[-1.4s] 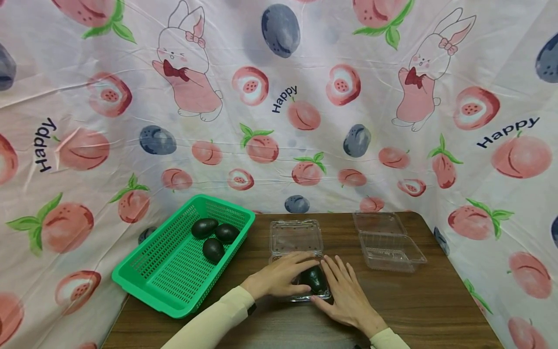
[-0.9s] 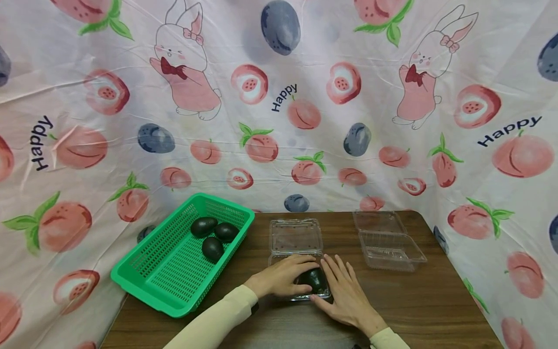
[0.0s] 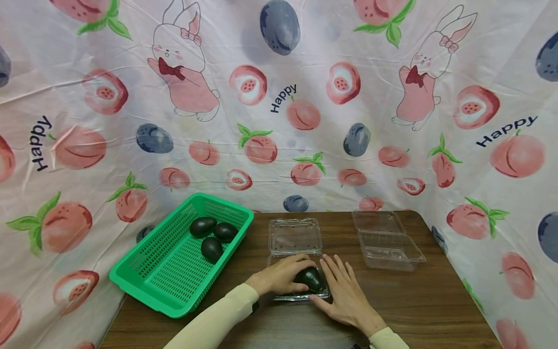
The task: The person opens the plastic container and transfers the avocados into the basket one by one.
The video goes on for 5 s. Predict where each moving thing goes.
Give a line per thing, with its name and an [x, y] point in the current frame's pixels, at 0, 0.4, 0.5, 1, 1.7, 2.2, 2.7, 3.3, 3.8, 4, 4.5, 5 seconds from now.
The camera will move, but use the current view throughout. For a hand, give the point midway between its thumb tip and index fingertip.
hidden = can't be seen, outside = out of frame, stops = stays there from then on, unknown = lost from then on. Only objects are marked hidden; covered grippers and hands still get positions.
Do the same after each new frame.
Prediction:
dark green avocado: [310, 279] [309, 279] [309, 278] [307, 276] [302, 271] [297, 265] [292, 260] [284, 256] [276, 252] [273, 250] [263, 248] [254, 246]
left hand: [303, 275] [302, 275] [302, 275] [300, 273] [297, 269] [292, 263] [286, 259] [278, 255] [271, 250] [267, 250] [257, 248] [247, 245]

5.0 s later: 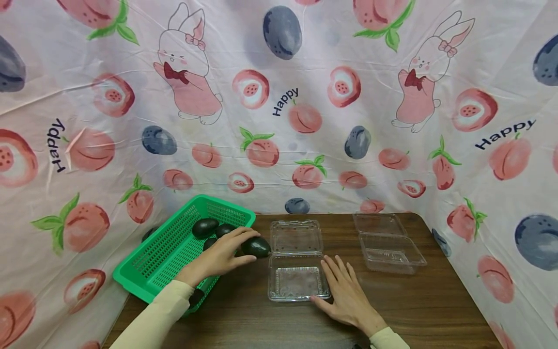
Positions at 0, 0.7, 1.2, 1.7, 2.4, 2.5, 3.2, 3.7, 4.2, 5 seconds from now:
dark green avocado: [255, 246] [240, 241] [230, 238] [219, 236] [207, 235] [206, 235] [198, 233] [194, 234] [193, 237] [192, 241]
left hand: [249, 246] [234, 240] [224, 237] [213, 235] [200, 234] [199, 233] [193, 232] [188, 233] [185, 235] [184, 238]

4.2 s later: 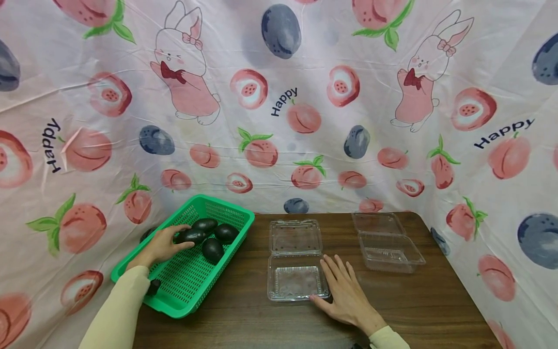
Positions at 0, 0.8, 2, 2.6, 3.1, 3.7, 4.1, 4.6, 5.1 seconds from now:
left hand: [184, 235] [183, 238] [185, 238] [186, 236] [189, 234] [198, 229] [205, 227] [221, 234] unknown

